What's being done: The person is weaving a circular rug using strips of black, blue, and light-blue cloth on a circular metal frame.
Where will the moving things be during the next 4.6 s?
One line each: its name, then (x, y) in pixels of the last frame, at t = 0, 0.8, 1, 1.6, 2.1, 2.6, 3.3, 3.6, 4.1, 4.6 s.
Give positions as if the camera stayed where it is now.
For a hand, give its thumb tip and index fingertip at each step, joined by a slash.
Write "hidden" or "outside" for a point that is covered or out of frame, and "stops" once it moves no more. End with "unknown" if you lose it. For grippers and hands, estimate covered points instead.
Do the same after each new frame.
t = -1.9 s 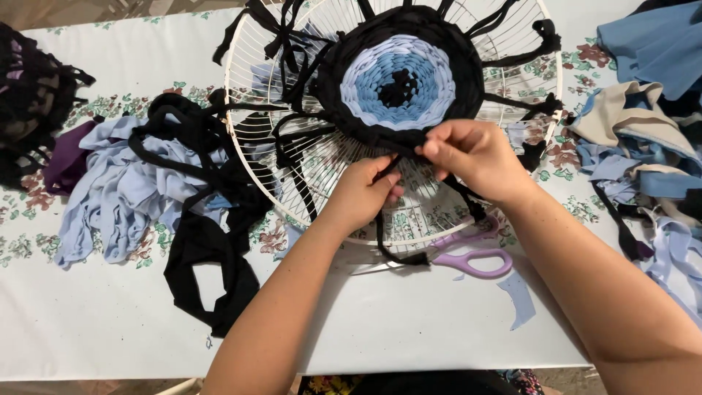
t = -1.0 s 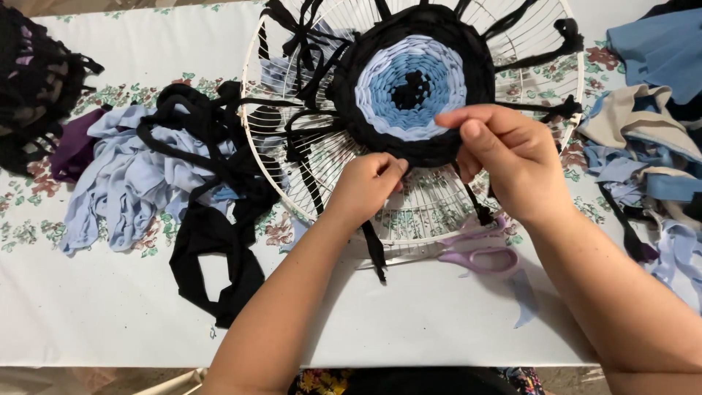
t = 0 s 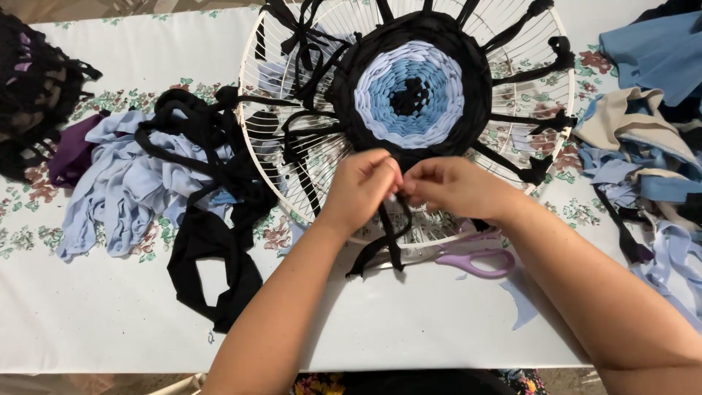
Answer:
black cloth strip: (387, 232) (375, 231) (404, 213) (392, 143) (393, 139) (385, 166) (388, 173) (377, 174) (380, 183) (387, 181)
black cloth strip: (406, 223) (397, 228) (399, 193) (389, 197) (428, 162) (435, 164) (430, 169) (446, 167) (440, 167) (434, 170)
left hand: (395, 170)/(398, 188) (386, 172)/(409, 165) (411, 205)/(424, 196) (402, 169)/(406, 198) (411, 172)/(405, 162) (406, 169)/(406, 162) (409, 178)/(409, 168) (382, 175)/(378, 182) (391, 183)/(385, 183) (399, 181)/(394, 177)
right hand: (408, 186)/(402, 191) (410, 227)/(404, 222) (441, 191)/(426, 185) (416, 173)/(403, 162) (423, 168)/(422, 158) (421, 170)/(427, 163) (419, 179)/(428, 169) (442, 173)/(449, 171) (433, 173)/(445, 154) (426, 177)/(431, 169)

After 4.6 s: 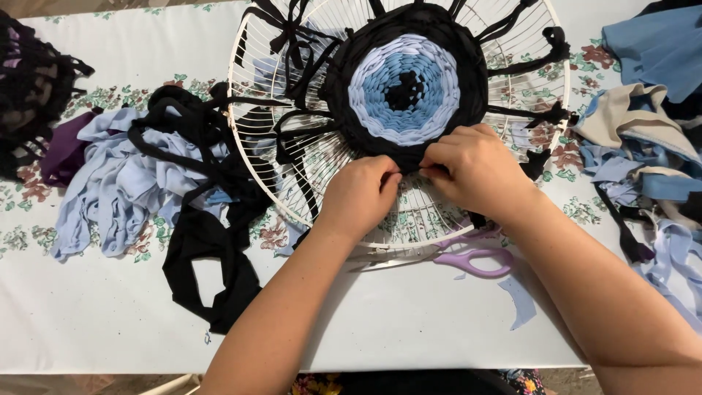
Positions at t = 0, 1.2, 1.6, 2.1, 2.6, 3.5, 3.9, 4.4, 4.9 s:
black cloth strip: (386, 179) (390, 180) (391, 178) (385, 173) (384, 171) (386, 170) (389, 167) (378, 159) (373, 169)
black cloth strip: (434, 168) (436, 159) (436, 166) (434, 164) (422, 164) (431, 169) (443, 157) (430, 153) (493, 131)
left hand: (398, 179)/(394, 175) (415, 190)/(408, 185) (417, 186)/(405, 181) (412, 178)/(411, 171) (411, 174)/(407, 168) (408, 174)/(405, 169) (415, 174)/(416, 162) (401, 158)/(398, 150) (394, 162)/(390, 166)
right hand: (426, 175)/(431, 167) (421, 165)/(420, 156) (424, 175)/(417, 164) (420, 175)/(420, 155) (421, 169)/(421, 161) (421, 174)/(425, 164) (443, 165)/(446, 161) (423, 171)/(427, 152) (507, 77)/(492, 114)

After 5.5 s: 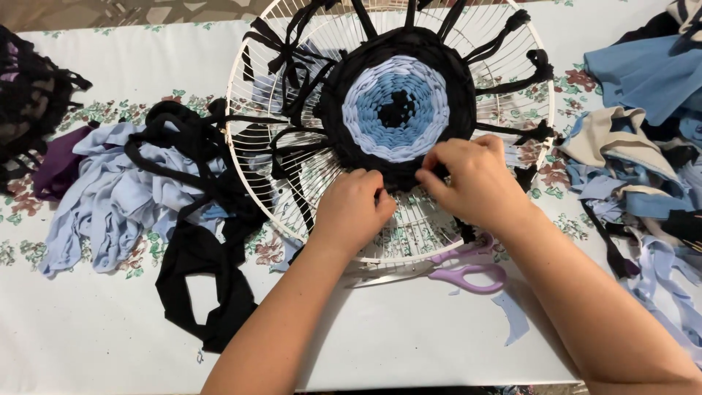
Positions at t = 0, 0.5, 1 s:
black cloth strip: (378, 194) (388, 182) (346, 192)
left hand: (385, 195)/(375, 193) (396, 180)/(391, 180) (345, 156)/(340, 167)
right hand: (421, 179)/(431, 171) (426, 166)/(444, 183) (453, 158)/(455, 167)

